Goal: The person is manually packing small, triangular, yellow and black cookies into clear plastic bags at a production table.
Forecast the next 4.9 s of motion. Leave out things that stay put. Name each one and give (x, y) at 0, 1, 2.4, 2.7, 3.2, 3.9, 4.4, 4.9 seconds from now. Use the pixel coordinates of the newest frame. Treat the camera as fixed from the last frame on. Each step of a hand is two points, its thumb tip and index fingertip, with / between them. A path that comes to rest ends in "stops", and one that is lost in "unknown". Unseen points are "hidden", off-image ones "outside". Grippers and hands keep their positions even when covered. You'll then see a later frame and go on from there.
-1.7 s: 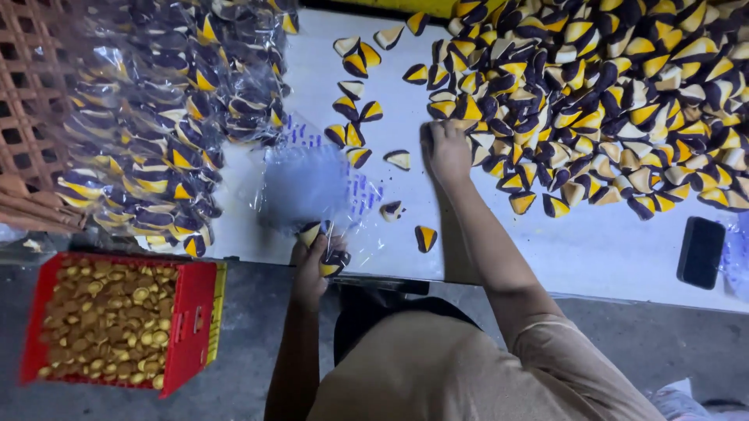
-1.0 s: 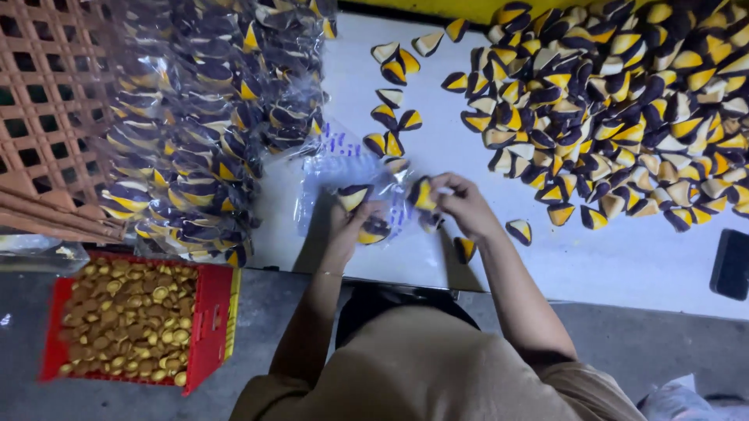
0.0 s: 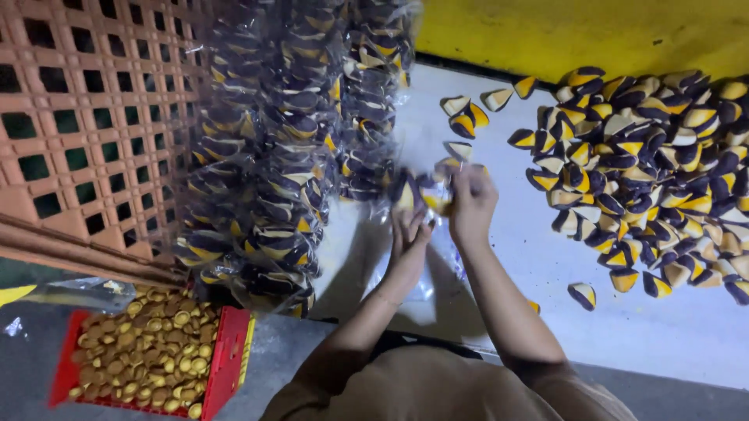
clear plastic bag of cookies: (419, 196) (359, 179) stops
clear plastic bag: hidden (411, 238) (454, 309) (458, 288) (506, 278) (520, 309) (460, 315) (448, 294)
triangular yellow and black cookie: hidden hidden (523, 183) (515, 213) (512, 252) (509, 320) (452, 325) (441, 303)
left hand: (430, 228)/(413, 215) (415, 258)/(409, 259) (429, 296)/(446, 293) (435, 267)/(450, 262) (547, 292)/(554, 285) (509, 298)/(500, 295) (457, 299)/(454, 300) (451, 278)/(445, 279)
right hand: (458, 166)/(453, 173) (416, 260)/(409, 240) (534, 187)/(520, 176) (521, 221)/(527, 200) (510, 281)/(505, 265) (560, 332)/(548, 318) (579, 234)/(598, 221) (559, 228)/(583, 212)

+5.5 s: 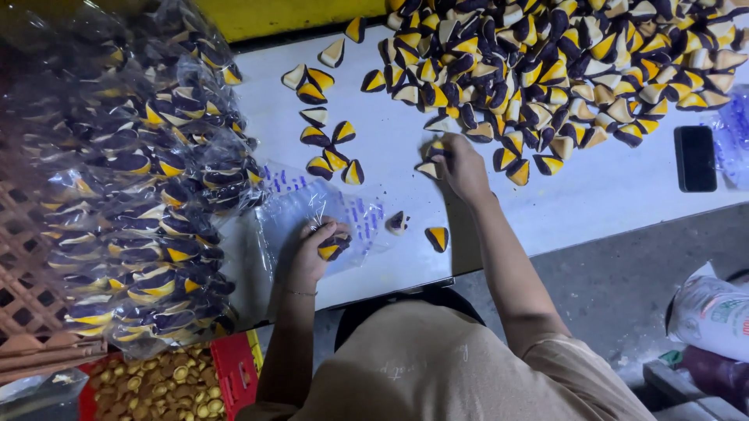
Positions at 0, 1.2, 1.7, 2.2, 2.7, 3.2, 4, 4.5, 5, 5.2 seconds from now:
clear plastic bag: (337, 240) (441, 251) (422, 245) (411, 241) (437, 246) (463, 253) (363, 258) (347, 235) (331, 226) (330, 227)
triangular yellow and black cookie: (332, 248) (439, 266) (419, 259) (409, 257) (437, 265) (468, 271) (370, 273) (350, 250) (335, 241) (333, 242)
triangular yellow and black cookie: (435, 150) (440, 234) (414, 220) (405, 213) (431, 224) (451, 234) (345, 245) (330, 219) (315, 209) (313, 212)
triangular cream and black cookie: (427, 170) (427, 170) (427, 170) (427, 170) (427, 170) (427, 170) (424, 177) (399, 155) (372, 129) (372, 129)
left hand: (335, 222)/(334, 222) (437, 235)/(432, 227) (420, 223)/(416, 226) (425, 223)/(418, 220) (451, 237)/(446, 224) (471, 240)/(465, 225) (354, 248)/(350, 242) (343, 220)/(339, 221) (327, 211)/(324, 210) (323, 213)/(322, 212)
right hand: (433, 156)/(444, 139) (447, 235)/(435, 223) (432, 239)/(424, 216) (417, 228)/(415, 216) (439, 228)/(439, 220) (467, 242)/(460, 235) (429, 178)/(421, 168) (450, 145)/(457, 136) (459, 151)/(460, 146) (441, 143)/(447, 138)

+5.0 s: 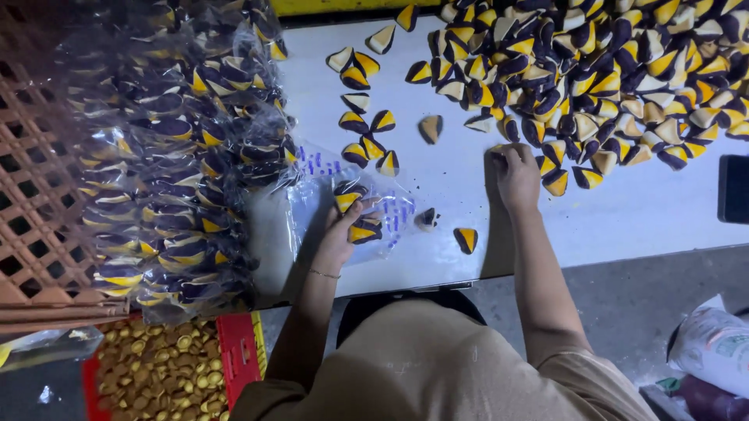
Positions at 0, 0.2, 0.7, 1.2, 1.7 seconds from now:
clear plastic bag: (362, 216) (361, 217) (363, 230) (396, 241) (418, 242)
triangular yellow and black cookie: (364, 232) (362, 232) (367, 247) (401, 258) (426, 258)
triangular yellow and black cookie: (348, 198) (346, 200) (345, 217) (377, 229) (400, 230)
triangular yellow and black cookie: hidden hidden hidden (494, 142) (503, 177)
left hand: (361, 201)/(355, 200) (356, 203)/(353, 201) (357, 217)/(352, 215) (392, 232)/(384, 226) (419, 225)/(411, 220)
right hand: (495, 156)/(497, 150) (479, 145)/(487, 141) (487, 118)/(494, 111) (494, 139)/(502, 132) (507, 172)/(503, 163)

